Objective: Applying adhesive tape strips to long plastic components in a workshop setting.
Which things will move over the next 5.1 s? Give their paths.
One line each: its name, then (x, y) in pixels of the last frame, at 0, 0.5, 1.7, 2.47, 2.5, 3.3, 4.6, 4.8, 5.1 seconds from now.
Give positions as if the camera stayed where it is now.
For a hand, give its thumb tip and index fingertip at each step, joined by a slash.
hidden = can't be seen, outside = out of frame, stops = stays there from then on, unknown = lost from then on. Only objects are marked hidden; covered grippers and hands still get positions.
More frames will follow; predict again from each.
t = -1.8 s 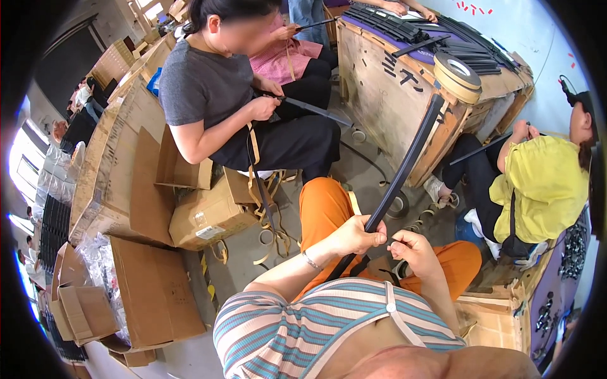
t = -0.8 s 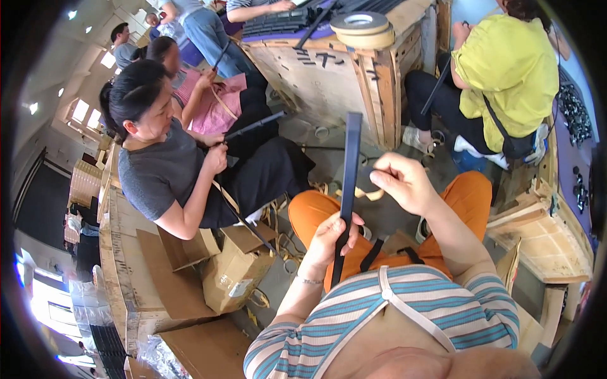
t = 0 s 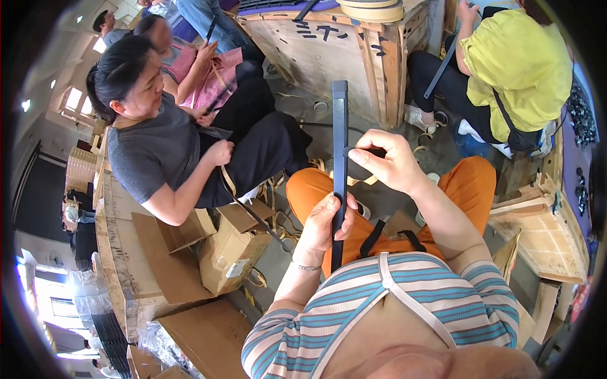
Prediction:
long black plastic bar: (340, 171) (342, 171) (340, 171) (352, 186) (352, 189) (384, 200) (414, 185) stops
black tape strip with tan backing: (358, 155) (359, 154) (357, 153) (339, 174) (339, 176) (375, 189) (383, 196) (387, 187) (384, 192)
left hand: (331, 197)/(353, 205) (333, 195)/(353, 204) (331, 195)/(351, 205) (348, 205)/(358, 213) (349, 206)/(359, 214) (377, 209)/(386, 220) (383, 334)/(397, 336) (376, 331)/(396, 327) (362, 339)/(389, 331)
right hand: (354, 155)/(361, 158) (353, 154)/(361, 159) (349, 153)/(359, 158) (360, 159)/(362, 153) (361, 159)/(361, 152) (394, 176)/(397, 178) (415, 181)/(418, 185) stops

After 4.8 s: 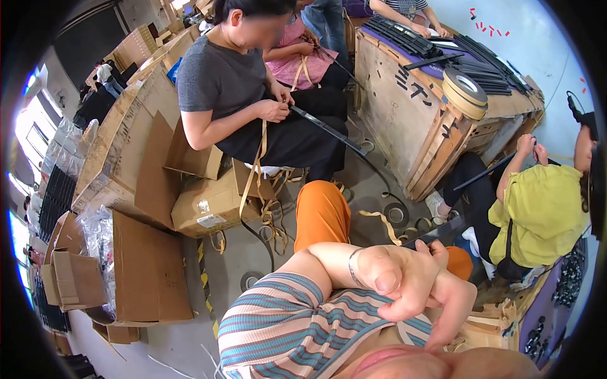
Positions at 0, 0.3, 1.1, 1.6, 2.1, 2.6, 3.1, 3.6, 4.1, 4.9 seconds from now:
long black plastic bar: (415, 244) (412, 246) (403, 250) (392, 250) (394, 246) (380, 216) (375, 206) (385, 217) (383, 217) (364, 213)
black tape strip with tan backing: (391, 232) (386, 235) (387, 244) (394, 237) (399, 248) (402, 212) (401, 211) (406, 211) (402, 218) (396, 214)
left hand: (385, 288)/(375, 315) (376, 287)/(368, 316) (417, 362)/(435, 365) (374, 246)/(375, 240) (385, 244)/(389, 234) (378, 231)/(378, 217) (370, 221)/(367, 210) (375, 222)/(379, 235) (377, 214)/(376, 230) (363, 203)/(366, 221)
right hand: (417, 241)/(417, 247) (417, 242)/(417, 247) (417, 244)/(417, 249) (416, 239)/(416, 245) (413, 236)/(414, 242) (407, 215)/(410, 218) (408, 221)/(411, 227) (408, 216)/(410, 223) (410, 225)/(416, 233) (408, 226)/(419, 238)

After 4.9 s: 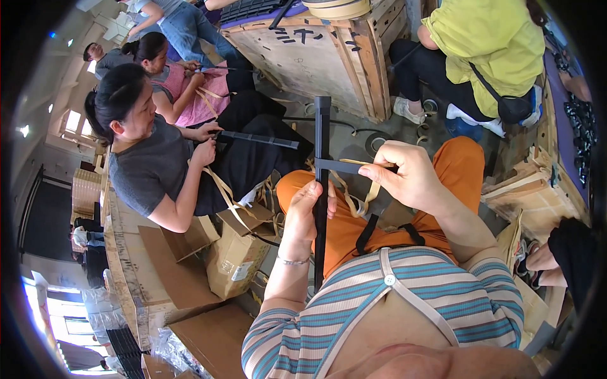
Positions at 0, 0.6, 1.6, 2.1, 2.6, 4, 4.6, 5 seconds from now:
long black plastic bar: (322, 187) (325, 186) (338, 185) (337, 176) (371, 161) (340, 136) stops
black tape strip with tan backing: (344, 168) (345, 173) (325, 168) (321, 132) (371, 93) (356, 149) stops
left hand: (312, 180)/(331, 191) (308, 188)/(339, 202) (327, 183)/(346, 198) (323, 165)/(346, 186) (342, 221)/(355, 234) (332, 202)/(341, 210) stops
right hand: (365, 170)/(386, 172) (360, 174)/(384, 175) (343, 164)/(337, 162) (334, 166)/(325, 161) (395, 109)/(377, 111) (351, 144)/(358, 143) (346, 143)/(354, 145) (342, 145)/(345, 144)

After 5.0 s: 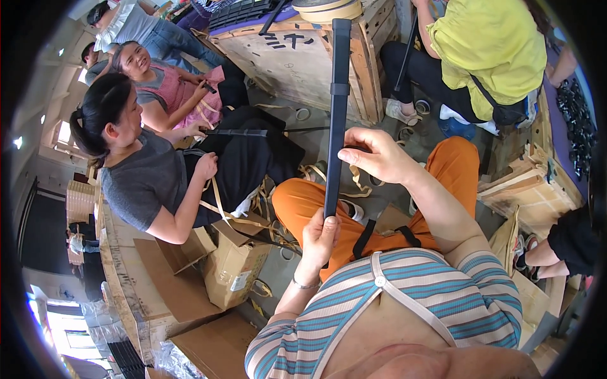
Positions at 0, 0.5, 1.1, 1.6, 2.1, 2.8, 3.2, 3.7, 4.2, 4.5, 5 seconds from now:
long black plastic bar: (336, 144) (332, 148) (321, 149) (304, 151) (304, 158) (300, 166) (302, 170) (302, 167) (310, 168) (337, 172) (319, 158)
black tape strip with tan backing: (351, 157) (345, 152) (338, 157) (335, 159) (332, 165) (336, 170) (332, 173) (315, 171) (322, 178) (303, 184) (300, 155)
left hand: (332, 214)/(339, 221) (345, 199)/(335, 199) (322, 201)/(332, 203) (307, 201)/(325, 202) (304, 206)/(319, 206) (291, 220)/(318, 222) (291, 224)/(324, 229) (303, 217)/(331, 213) (305, 214)/(334, 221) (318, 224)/(345, 248) (310, 202)/(331, 230)
right hand: (339, 154)/(342, 152) (335, 156)/(343, 157) (351, 157)/(360, 160) (356, 161)/(366, 167) (354, 164)/(363, 171) (365, 168)/(376, 171) (354, 170)/(359, 168) (322, 177)/(317, 170) (326, 181)/(324, 184) (308, 187)/(307, 188) (316, 173)/(309, 174)

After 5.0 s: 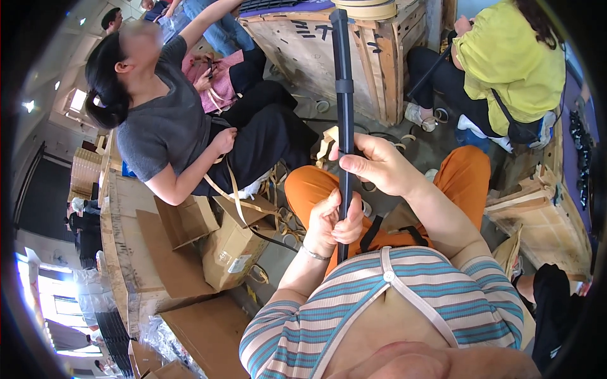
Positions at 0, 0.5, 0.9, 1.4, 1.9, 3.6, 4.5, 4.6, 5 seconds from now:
long black plastic bar: (346, 144) (378, 141) (332, 114) (324, 112) (338, 121) (338, 121) (332, 95) (325, 99) (341, 94)
black tape strip with tan backing: (330, 138) (364, 115) (357, 149) (365, 163) (352, 165) (352, 165) (345, 168) (338, 178) (359, 166)
left hand: (331, 188)/(347, 218) (353, 216)/(361, 226) (339, 190)/(342, 196) (333, 185)/(340, 194) (341, 195)/(346, 202) (344, 198)/(349, 201) (341, 190)/(346, 191) (338, 191)/(343, 192) (339, 177)/(350, 182)
right hand: (344, 157)/(335, 159) (384, 131)/(371, 130) (374, 165)/(362, 164) (377, 166)/(392, 173) (348, 164)/(349, 167) (346, 165)/(349, 166) (351, 170)/(356, 168) (346, 170)/(351, 170) (369, 158)/(374, 158)

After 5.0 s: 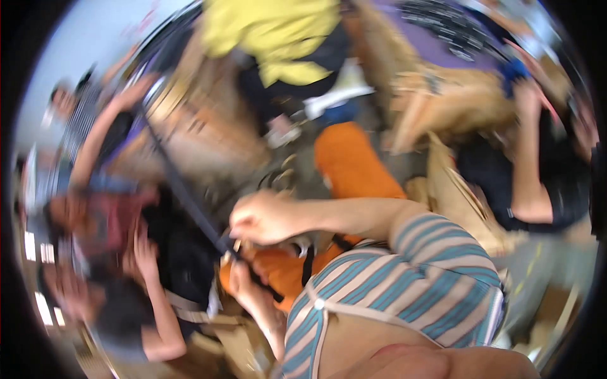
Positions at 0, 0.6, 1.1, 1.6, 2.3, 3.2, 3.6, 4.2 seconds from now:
long black plastic bar: (187, 199) (191, 178) (205, 164) (201, 167) (203, 175) (178, 210) (183, 212) (189, 199)
black tape strip with tan backing: (236, 246) (250, 230) (255, 216) (253, 227) (228, 223) (224, 230) (231, 229) (230, 228)
left hand: (236, 261)/(249, 254) (245, 246)/(250, 241) (252, 235)/(256, 231) (259, 230)/(261, 233) (246, 235)/(237, 237) (211, 269)/(233, 263) (214, 273)/(237, 272) (220, 264)/(250, 258)
right hand: (238, 234)/(243, 229) (241, 222)/(247, 218) (251, 207)/(258, 203) (250, 217)/(254, 212) (240, 223)/(245, 218) (242, 220)/(252, 214) (243, 219)/(255, 213) (233, 234)/(231, 229)

